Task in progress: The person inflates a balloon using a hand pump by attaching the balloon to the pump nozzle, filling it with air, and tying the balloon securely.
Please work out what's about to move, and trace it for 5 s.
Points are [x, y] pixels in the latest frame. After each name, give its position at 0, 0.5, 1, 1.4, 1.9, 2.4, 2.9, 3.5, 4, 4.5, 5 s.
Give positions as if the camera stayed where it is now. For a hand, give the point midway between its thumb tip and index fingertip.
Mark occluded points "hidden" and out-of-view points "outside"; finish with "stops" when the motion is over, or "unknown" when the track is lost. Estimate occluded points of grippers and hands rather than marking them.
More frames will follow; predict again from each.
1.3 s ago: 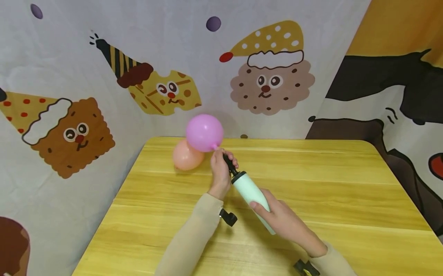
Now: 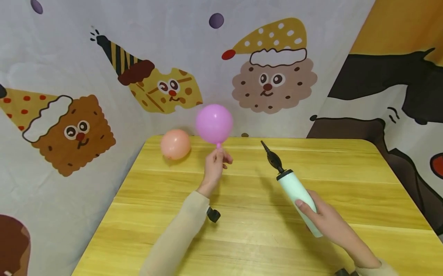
pink-purple balloon: [214, 124] [222, 131] [229, 133] [231, 136] [231, 137] [241, 142] [250, 146] [251, 146] [261, 138] [256, 136] [250, 145]
mint green hand pump with black nozzle: [296, 193] [335, 187] [353, 185] [354, 188] stops
left hand: [226, 154] [228, 160] [230, 163] [233, 165] [233, 166] [241, 172] [249, 176] [254, 177] [255, 179] [250, 173] [234, 161]
right hand: [301, 195] [343, 190] [365, 193] [365, 196] [359, 187] [282, 175] [251, 169] [245, 170] [251, 162] [252, 162] [255, 171]

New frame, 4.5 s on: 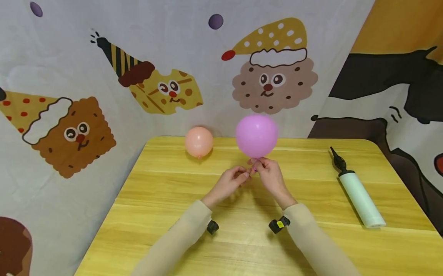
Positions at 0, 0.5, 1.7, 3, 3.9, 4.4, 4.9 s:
pink-purple balloon: [257, 136] [251, 146] [215, 160] [224, 169] [206, 157] [212, 163] [227, 187]
left hand: [251, 174] [235, 162] [236, 167] [247, 182] [231, 168] [237, 170] [248, 174]
right hand: [252, 163] [256, 172] [258, 181] [254, 184] [270, 189] [284, 167] [279, 142]

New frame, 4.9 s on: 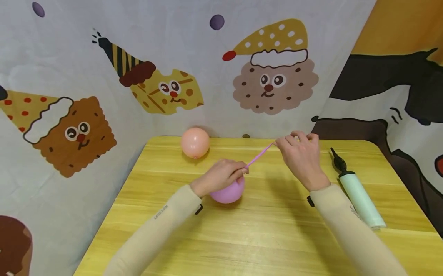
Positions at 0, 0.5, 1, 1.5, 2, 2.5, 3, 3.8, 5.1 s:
pink-purple balloon: [227, 187] [230, 199] [244, 191] [240, 184] [237, 183] [232, 171] [235, 173] [243, 191] [243, 200]
left hand: [248, 174] [252, 181] [247, 161] [241, 152] [250, 159] [252, 163] [252, 164] [250, 167] [250, 172]
right hand: [279, 142] [272, 137] [258, 154] [255, 169] [251, 172] [249, 172] [248, 171] [261, 162] [249, 170]

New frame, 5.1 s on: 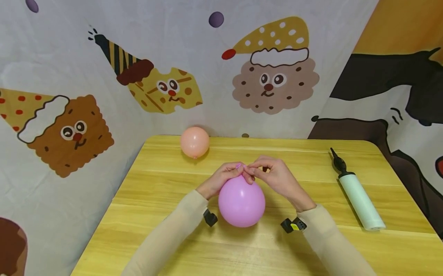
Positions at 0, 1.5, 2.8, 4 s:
pink-purple balloon: [242, 202] [245, 199] [245, 199] [234, 208]
right hand: [248, 171] [261, 179] [259, 172] [254, 177]

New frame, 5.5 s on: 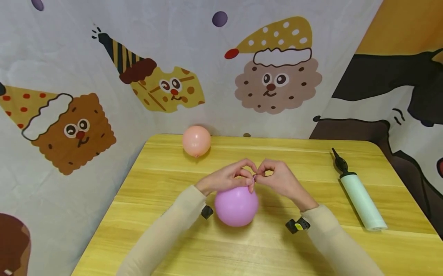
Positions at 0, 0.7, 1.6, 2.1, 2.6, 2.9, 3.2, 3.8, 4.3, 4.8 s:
pink-purple balloon: [236, 205] [246, 199] [245, 193] [244, 185] [253, 189] [252, 192] [244, 192] [247, 179] [246, 181] [243, 162]
left hand: [257, 178] [258, 172] [258, 169] [258, 172] [258, 176] [254, 179] [249, 178] [232, 165] [230, 163] [222, 158]
right hand: [258, 178] [262, 174] [262, 172] [260, 174] [260, 178] [257, 180] [255, 179] [255, 177] [253, 179] [252, 156]

